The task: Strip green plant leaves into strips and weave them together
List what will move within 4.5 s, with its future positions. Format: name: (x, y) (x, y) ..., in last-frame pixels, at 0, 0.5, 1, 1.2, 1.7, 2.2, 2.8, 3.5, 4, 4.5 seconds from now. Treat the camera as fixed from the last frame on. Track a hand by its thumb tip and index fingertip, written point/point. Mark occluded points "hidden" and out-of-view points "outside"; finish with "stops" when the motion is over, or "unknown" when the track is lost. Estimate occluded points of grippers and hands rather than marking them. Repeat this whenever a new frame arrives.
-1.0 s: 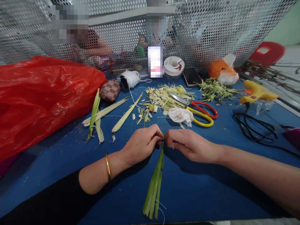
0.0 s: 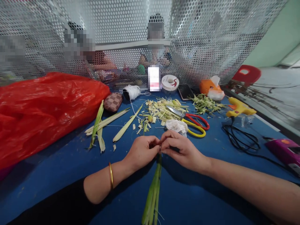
bundle of green leaf strips: (154, 191) (154, 191) (154, 192) (153, 193) (153, 193) (154, 192) (154, 191) (156, 185) (156, 181) (156, 182)
short white string: (160, 150) (161, 152) (160, 151) (161, 151) (161, 143) (161, 146) (162, 150) (163, 150) (163, 148) (164, 145)
left hand: (160, 148)/(161, 152) (159, 150)/(162, 156) (161, 149)/(163, 154) (159, 150)/(162, 157) (163, 151)/(166, 155) (163, 149)/(161, 157) (164, 147)/(161, 156) (163, 148)/(161, 147) stops
right hand: (164, 150)/(164, 154) (166, 145)/(166, 149) (163, 147)/(165, 150) (163, 146)/(165, 148) (167, 141)/(163, 138) (165, 149)/(165, 149) (168, 149)/(163, 151) (167, 152)/(168, 156) (169, 146)/(164, 143) (170, 146)/(163, 144)

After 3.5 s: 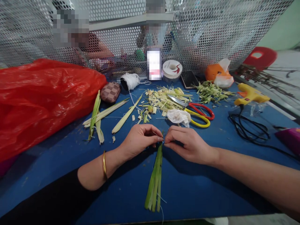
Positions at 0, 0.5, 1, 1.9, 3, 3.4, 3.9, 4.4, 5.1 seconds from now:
left hand: (163, 139)/(161, 138) (159, 140)/(162, 140) (158, 138)/(162, 138) (160, 136)/(163, 137) (156, 132)/(155, 136) (156, 132)/(154, 136) (158, 133)/(156, 138) (161, 133)/(159, 139) (165, 138)/(160, 138)
right hand: (168, 143)/(168, 147) (169, 136)/(165, 134) (171, 137)/(163, 135) (168, 136)/(167, 137) (171, 140)/(173, 147) (169, 144)/(171, 152) (168, 143)/(171, 150) (169, 141)/(171, 148) (165, 135)/(169, 140)

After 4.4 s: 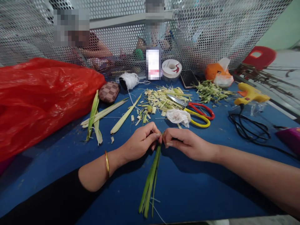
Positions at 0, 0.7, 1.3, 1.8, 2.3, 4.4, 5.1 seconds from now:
bundle of green leaf strips: (152, 178) (151, 174) (150, 171) (150, 172) (149, 172) (148, 162) (155, 161)
red and yellow scissors: (190, 108) (190, 108) (192, 110) (191, 107) (222, 85) hidden (185, 148)
left hand: (161, 133)/(159, 140) (164, 139)/(160, 139) (163, 139)/(161, 141) (161, 139)/(159, 141) (159, 134)/(156, 137) (147, 124)/(145, 128) (150, 127)/(148, 129)
right hand: (169, 142)/(171, 148) (165, 136)/(169, 141) (198, 116)/(191, 109) (202, 114)/(199, 96) (214, 93)/(224, 76) unknown

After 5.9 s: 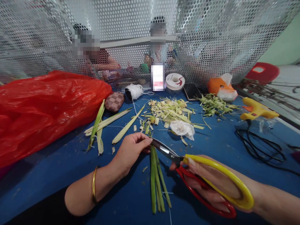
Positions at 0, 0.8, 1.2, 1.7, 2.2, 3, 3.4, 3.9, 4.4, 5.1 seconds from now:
bundle of green leaf strips: (157, 176) (156, 171) (155, 170) (155, 170) (149, 170) (135, 161) (135, 156) (140, 154) (127, 138) (132, 148)
red and yellow scissors: (188, 166) (201, 134) (198, 129) (200, 130) (200, 132) (211, 143) stops
left hand: (155, 139)/(151, 144) (153, 138)/(151, 142) (147, 132)/(143, 137) (152, 134)/(147, 139) (158, 146)/(157, 147) (136, 124)/(138, 124) (134, 120)/(135, 122) (136, 121)/(135, 123) (116, 112)/(115, 115) (131, 118)/(132, 116)
right hand: (184, 157)/(173, 168) (196, 141)/(194, 128) (200, 134)/(200, 127) (199, 134)/(202, 131) (198, 131)/(202, 132) (152, 151)/(149, 134) (157, 151)/(152, 137) (158, 146)/(151, 143) (163, 146)/(163, 142) (150, 167)/(137, 153)

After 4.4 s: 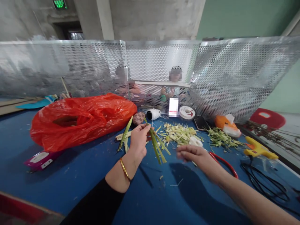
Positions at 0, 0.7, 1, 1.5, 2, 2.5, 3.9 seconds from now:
bundle of green leaf strips: (157, 144) (160, 151) (161, 154) (163, 158) (171, 168) (176, 168) (184, 165)
left hand: (152, 125)/(151, 127) (162, 131)/(162, 130) (166, 132)/(165, 131) (170, 137)/(169, 136) (186, 150)/(179, 142) (183, 149)/(181, 147) (186, 153)/(182, 156)
right hand: (181, 156)/(179, 155) (169, 171)/(160, 158) (177, 151)/(175, 146) (190, 138)/(187, 136) (188, 145)/(185, 143) (187, 145)/(190, 151) (188, 146)/(190, 147)

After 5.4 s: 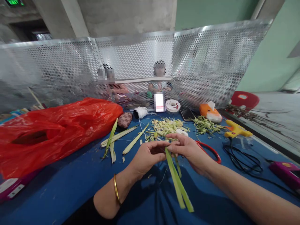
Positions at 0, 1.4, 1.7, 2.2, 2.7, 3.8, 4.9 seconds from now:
bundle of green leaf strips: (174, 174) (173, 176) (173, 174) (169, 174) (166, 173) (159, 169) (156, 166)
left hand: (172, 156)/(172, 145) (169, 154)/(172, 146) (166, 152)/(170, 149) (162, 148)/(164, 147) (164, 150)/(166, 150) (159, 145)/(162, 145) (160, 146)/(161, 143)
right hand: (167, 148)/(167, 138) (167, 153)/(165, 143) (166, 155)/(164, 144) (165, 157)/(163, 148) (172, 147)/(169, 145) (167, 162)/(162, 163) (168, 152)/(165, 147)

